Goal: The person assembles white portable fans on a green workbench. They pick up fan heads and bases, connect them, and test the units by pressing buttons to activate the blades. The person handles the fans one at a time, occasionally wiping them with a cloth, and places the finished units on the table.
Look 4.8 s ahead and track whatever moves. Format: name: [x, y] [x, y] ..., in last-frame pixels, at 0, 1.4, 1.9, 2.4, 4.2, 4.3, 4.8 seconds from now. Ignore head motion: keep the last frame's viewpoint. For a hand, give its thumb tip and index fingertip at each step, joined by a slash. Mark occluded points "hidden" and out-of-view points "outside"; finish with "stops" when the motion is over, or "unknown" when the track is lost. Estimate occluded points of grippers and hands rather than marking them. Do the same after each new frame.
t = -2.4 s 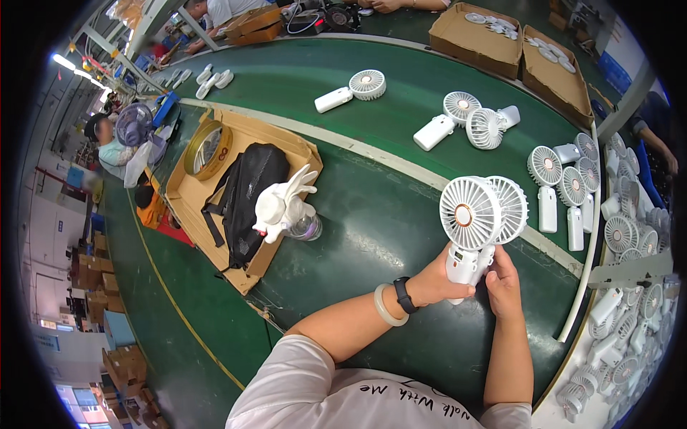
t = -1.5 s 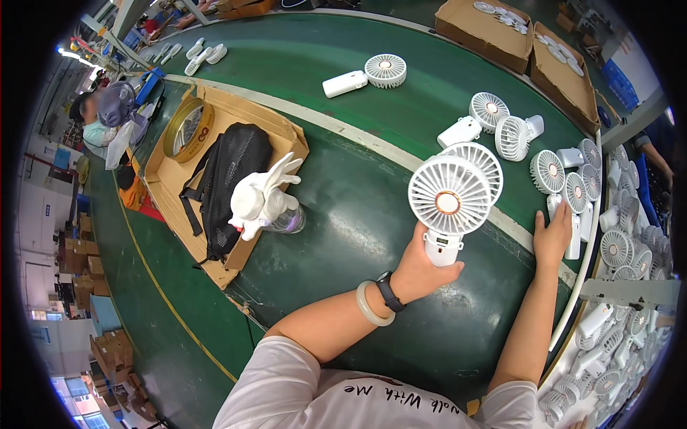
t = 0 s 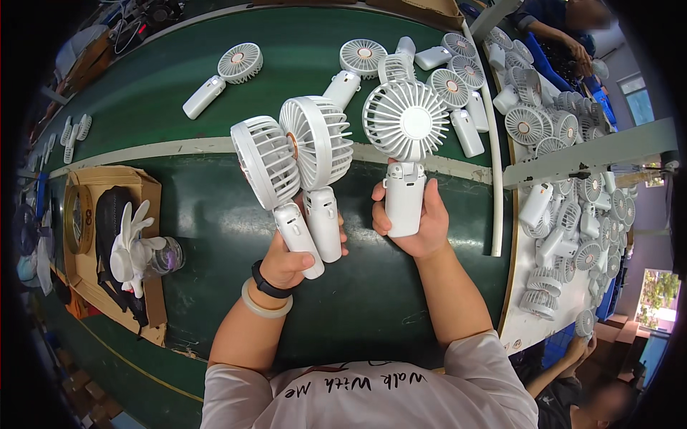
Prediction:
pair of white portable fans: [298, 184] [310, 191] [398, 188] [527, 233] hidden hidden hidden
white portable fan: [405, 152] [394, 165] [354, 148] [542, 217] hidden hidden hidden
white portable fan: [353, 72] [353, 72] [353, 72] [374, 70] [202, 207] stops
white portable fan: hidden hidden hidden hidden [247, 183] [308, 194] [330, 199]
white portable fan: [399, 64] [399, 64] [399, 64] [399, 64] [399, 64] [399, 64] [414, 85]
left hand: [315, 259]/[321, 189] [339, 262]/[333, 198] [390, 251]/[359, 189] [378, 120]/[375, 102] [276, 204]/[270, 183] [322, 223]/[316, 197] [340, 229]/[339, 206]
right hand: [438, 175]/[389, 164] [382, 195]/[383, 167] [378, 252]/[362, 194] [541, 272]/[506, 217] [591, 285]/[594, 284] [590, 272]/[600, 267] [394, 111]/[420, 83]

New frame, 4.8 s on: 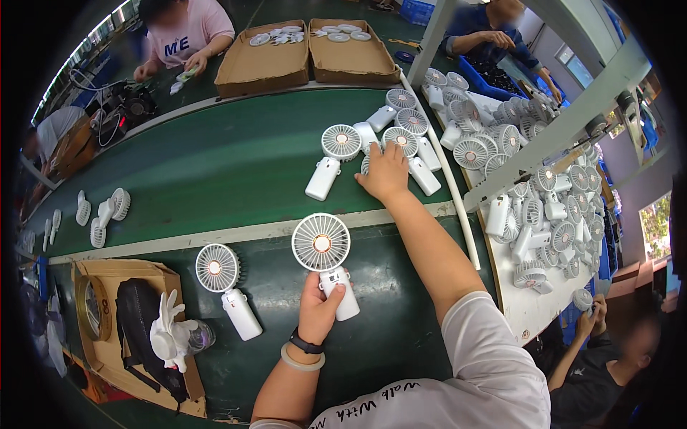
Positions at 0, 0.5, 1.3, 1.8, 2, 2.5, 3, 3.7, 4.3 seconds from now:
white portable fan: [333, 159] [333, 159] [357, 157] [367, 156] [377, 183] [382, 196] [365, 219] [364, 217] [369, 226]
white portable fan: [371, 152] [386, 268] [387, 316] stops
left hand: [341, 286]/[336, 268] [336, 281]/[332, 263] [343, 287]/[338, 268] [347, 287]/[342, 266] [344, 285]/[339, 265] [341, 281]/[337, 262] [344, 283]/[337, 264] [345, 286]/[319, 258] [353, 290]/[321, 260]
right hand: [360, 177]/[376, 146] [412, 290]/[394, 264] [352, 196]/[353, 168] [373, 186]/[375, 169] [394, 214]/[399, 186] [395, 228]/[381, 190] [381, 252]/[365, 219] [395, 220]/[360, 224] [377, 247]/[365, 238]

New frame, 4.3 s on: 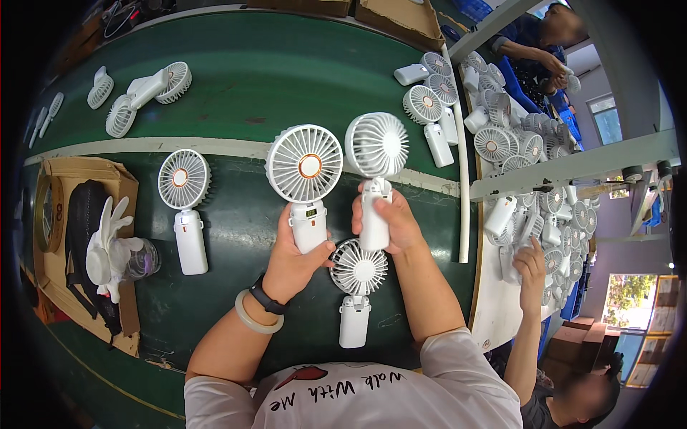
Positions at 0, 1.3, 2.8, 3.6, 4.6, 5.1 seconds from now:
white portable fan: [306, 191] hidden [500, 300] [506, 293] [506, 293] hidden
white portable fan: [377, 175] [389, 172] [371, 158] [371, 158] [392, 155] [398, 133]
clear bottle topped with a white glove: [119, 255] [119, 255] [119, 255] [119, 252] [438, 202] [440, 203]
right hand: [374, 202]/[361, 189] [388, 197]/[374, 178] [497, 293]/[491, 287] [423, 196]/[428, 184] [408, 218]/[426, 189] [412, 217]/[428, 187]

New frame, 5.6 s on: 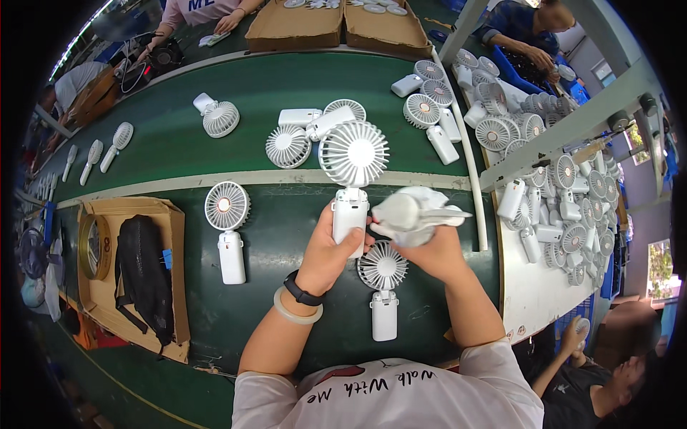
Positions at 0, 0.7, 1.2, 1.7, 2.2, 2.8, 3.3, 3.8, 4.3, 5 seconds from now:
white portable fan: [352, 182] [354, 176] [354, 181] [361, 180] [352, 207] [357, 207] [354, 209] [344, 203] [326, 198] [341, 190]
white portable fan: [302, 138] [302, 138] [302, 138] [302, 138] [302, 138] [302, 138] [302, 138] [302, 138] [302, 138] [439, 220]
clear bottle topped with a white glove: [413, 218] [398, 215] [410, 225] [379, 220] [127, 262] [152, 220] [146, 224] stops
left hand: [360, 228]/[353, 201] [347, 223]/[336, 186] [338, 213]/[345, 189] [360, 278]/[344, 214] [145, 265]/[118, 257] [172, 230]/[158, 218] [284, 268]/[268, 243] [351, 235]/[336, 209] [337, 224]/[339, 199] [340, 225]/[336, 197]
right hand: [396, 245]/[399, 207] [396, 220]/[385, 201] [395, 247]/[395, 217] [359, 264]/[355, 211] [373, 209]/[368, 186] [367, 231]/[362, 211] [361, 232]/[358, 212] [377, 206]/[380, 180] [399, 175]/[397, 155] [458, 242]/[454, 237]

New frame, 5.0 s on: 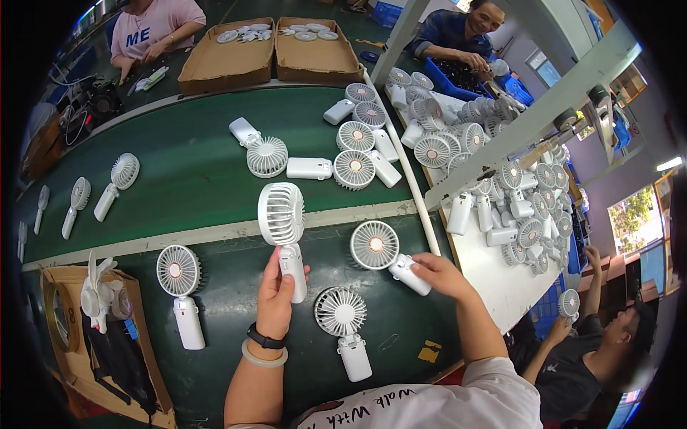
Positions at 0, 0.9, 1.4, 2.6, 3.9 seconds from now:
white portable fan: [286, 238] [260, 236] [266, 238] [257, 249] [260, 246]
white portable fan: [259, 148] [255, 144] [267, 251] [281, 246] [314, 218]
left hand: [291, 274]/[282, 245] [270, 275]/[267, 247] [262, 277]/[279, 246] [282, 267]/[268, 245] [305, 281]/[283, 262]
right hand: [412, 267]/[407, 262] [259, 177]/[274, 137] [339, 222]/[314, 216] [339, 248]/[327, 232] [351, 223]/[308, 223]

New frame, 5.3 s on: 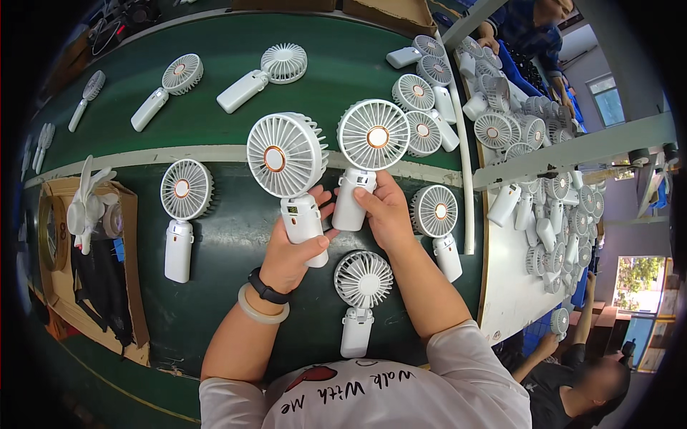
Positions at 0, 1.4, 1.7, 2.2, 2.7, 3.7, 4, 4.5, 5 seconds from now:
white portable fan: [294, 186] [479, 285] [531, 289] [523, 279] stops
white portable fan: [360, 301] [358, 288] [355, 283] [351, 201] [314, 204] [304, 200] [300, 199] [301, 197] [286, 192]
white portable fan: [439, 230] [439, 230] [439, 230] [439, 230] [407, 223] [366, 155] [363, 173] [382, 197] [384, 150]
white portable fan: [365, 161] [471, 264] [539, 271] [539, 274] [539, 274] hidden hidden hidden hidden
left hand: [328, 239]/[317, 188] [400, 347]/[410, 290] [341, 333]/[329, 282] [351, 253]/[350, 216] [333, 244]/[320, 207] unknown
right hand: [356, 189]/[354, 169] [473, 288]/[456, 253] [537, 285]/[528, 275] [462, 264]/[473, 247] [423, 238]/[413, 222] [397, 181]/[359, 170] [360, 200]/[359, 177] [383, 237]/[400, 204] [400, 175]/[363, 163]

